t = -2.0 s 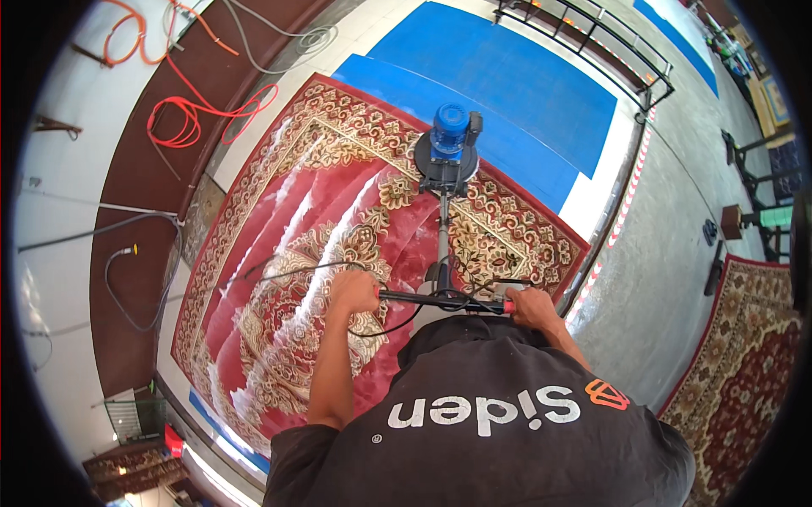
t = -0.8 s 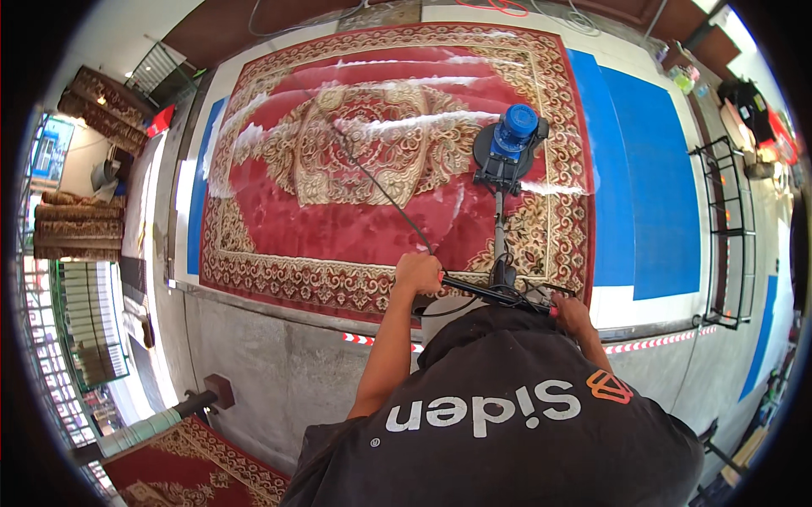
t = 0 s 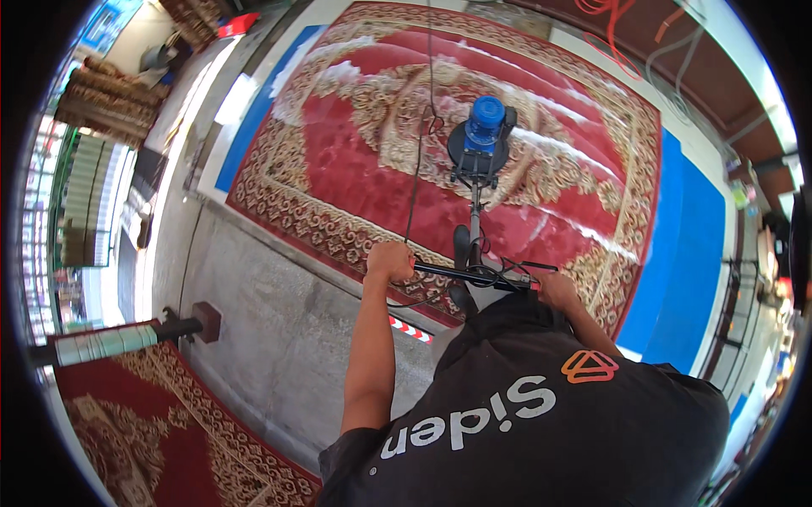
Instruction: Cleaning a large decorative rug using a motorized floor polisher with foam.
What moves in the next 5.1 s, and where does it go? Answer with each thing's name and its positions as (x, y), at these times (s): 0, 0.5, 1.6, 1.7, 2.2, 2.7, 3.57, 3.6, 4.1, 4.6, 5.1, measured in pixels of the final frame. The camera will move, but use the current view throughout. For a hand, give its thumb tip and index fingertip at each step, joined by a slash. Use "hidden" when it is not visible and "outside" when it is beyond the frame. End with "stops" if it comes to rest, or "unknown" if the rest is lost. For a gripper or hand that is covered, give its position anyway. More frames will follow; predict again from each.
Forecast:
blue motorized floor polisher: (480, 150) (399, 107) (278, 79) (272, 80) (246, 85) (228, 96) (276, 107) (282, 106) (359, 124) (451, 140) (537, 169)
left hand: (405, 267)/(404, 263) (347, 228)/(347, 227) (254, 162)/(256, 162) (251, 162)/(252, 161) (229, 166)/(232, 165) (198, 180)/(199, 179) (201, 190)/(202, 187) (204, 189)/(205, 185) (243, 169)/(247, 166) (307, 129)/(311, 127) (402, 105)/(408, 109)
right hand: (538, 292)/(535, 277) (483, 227)/(477, 222) (352, 137)/(351, 133) (345, 132)/(344, 131) (309, 118)/(312, 118) (267, 139)/(266, 136) (253, 224)/(258, 217) (255, 227)/(260, 220) (292, 257)/(301, 248) (332, 249)/(342, 245) (400, 245)/(410, 244)

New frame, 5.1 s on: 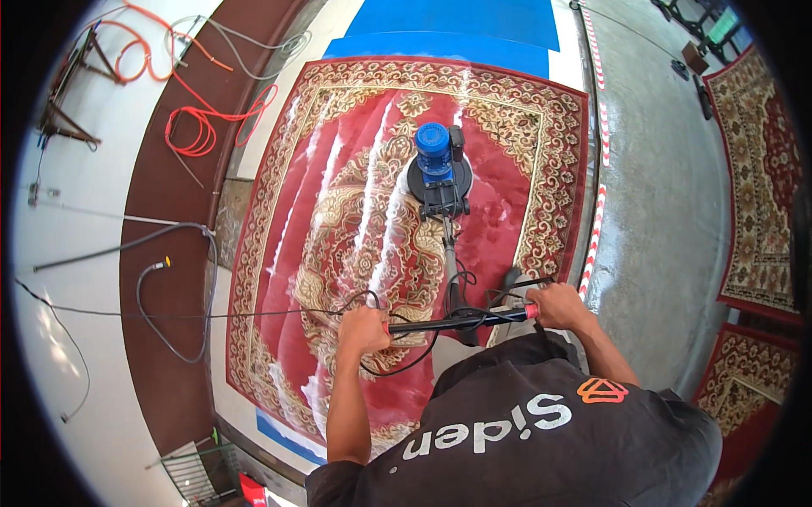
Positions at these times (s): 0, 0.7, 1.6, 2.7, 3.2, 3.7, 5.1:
blue motorized floor polisher: (439, 177) (482, 80) (483, 23) (519, 53) (509, 101) (487, 174) (399, 402)
left hand: (381, 333)/(384, 327) (403, 207)/(397, 205) (417, 99)/(415, 102) (582, 164)/(578, 166) (596, 217)/(591, 218) (590, 283)/(585, 287) (539, 387)/(536, 388)
right hand: (541, 312)/(537, 303) (554, 194)/(545, 186) (551, 106)/(540, 101) (639, 121)/(631, 116) (638, 136)/(630, 134) (618, 168)/(608, 168) (503, 265)/(491, 275)

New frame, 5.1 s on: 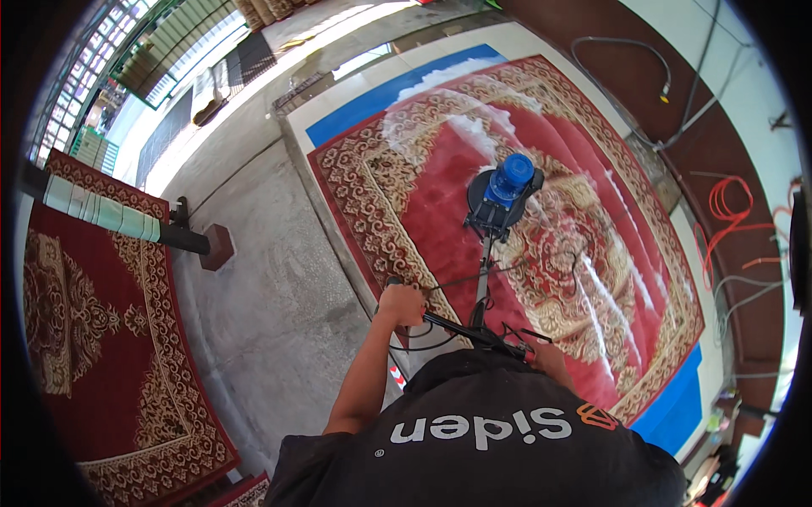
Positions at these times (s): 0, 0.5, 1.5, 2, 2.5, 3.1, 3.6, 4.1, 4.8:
blue motorized floor polisher: (501, 196) (434, 149) (359, 93) (342, 108) (350, 143) (396, 198) (447, 244) (501, 282) (554, 357)
left hand: (415, 314)/(412, 310) (369, 243)/(367, 239) (298, 172)/(301, 173) (261, 169)/(262, 169) (247, 188)/(249, 186) (279, 191)/(283, 187) (304, 207)/(307, 201) (337, 201)/(341, 195) (462, 233)/(466, 231)
right hand: (527, 360)/(527, 345) (488, 287)/(488, 273) (403, 185)/(399, 175) (346, 208)/(349, 202) (295, 268)/(301, 261) (314, 305)/(322, 300) (329, 333)/(338, 330) (338, 337)/(346, 340) (396, 362)/(404, 364)

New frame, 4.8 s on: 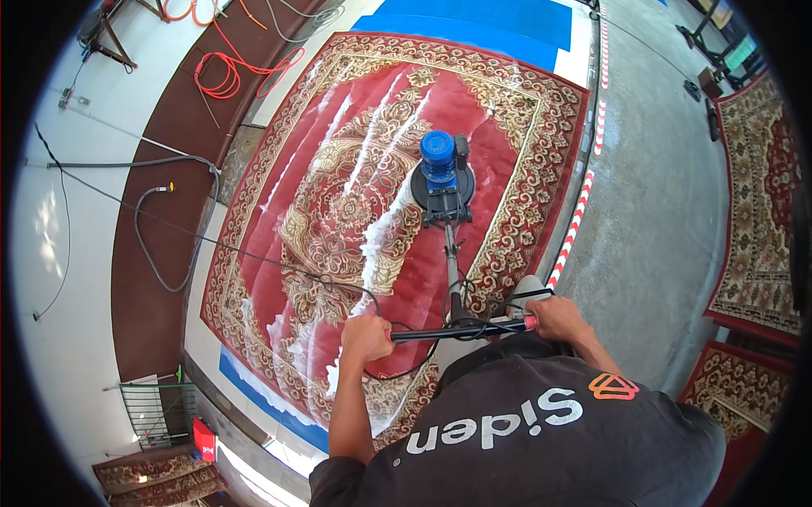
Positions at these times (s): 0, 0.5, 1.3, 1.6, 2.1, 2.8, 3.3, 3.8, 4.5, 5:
blue motorized floor polisher: (443, 183) (474, 122) (513, 54) (522, 39) (554, 28) (567, 46) (571, 89) (557, 170) (477, 323) (439, 411)
left hand: (387, 341)/(384, 337) (399, 262)/(396, 260) (444, 152)/(438, 154) (464, 123)/(457, 123) (521, 94)/(513, 94) (622, 133)/(617, 135) (646, 188)/(640, 191) (637, 268)/(632, 268) (611, 361)/(607, 360) (565, 425)/(561, 422)
right hand: (539, 322)/(536, 314) (558, 255)/(552, 246) (582, 160)/(579, 155) (595, 134)/(590, 130) (620, 112)/(612, 108) (659, 111)/(653, 107) (664, 131)/(659, 127) (639, 162)/(633, 166) (596, 229)/(588, 230) (559, 309)/(550, 310)

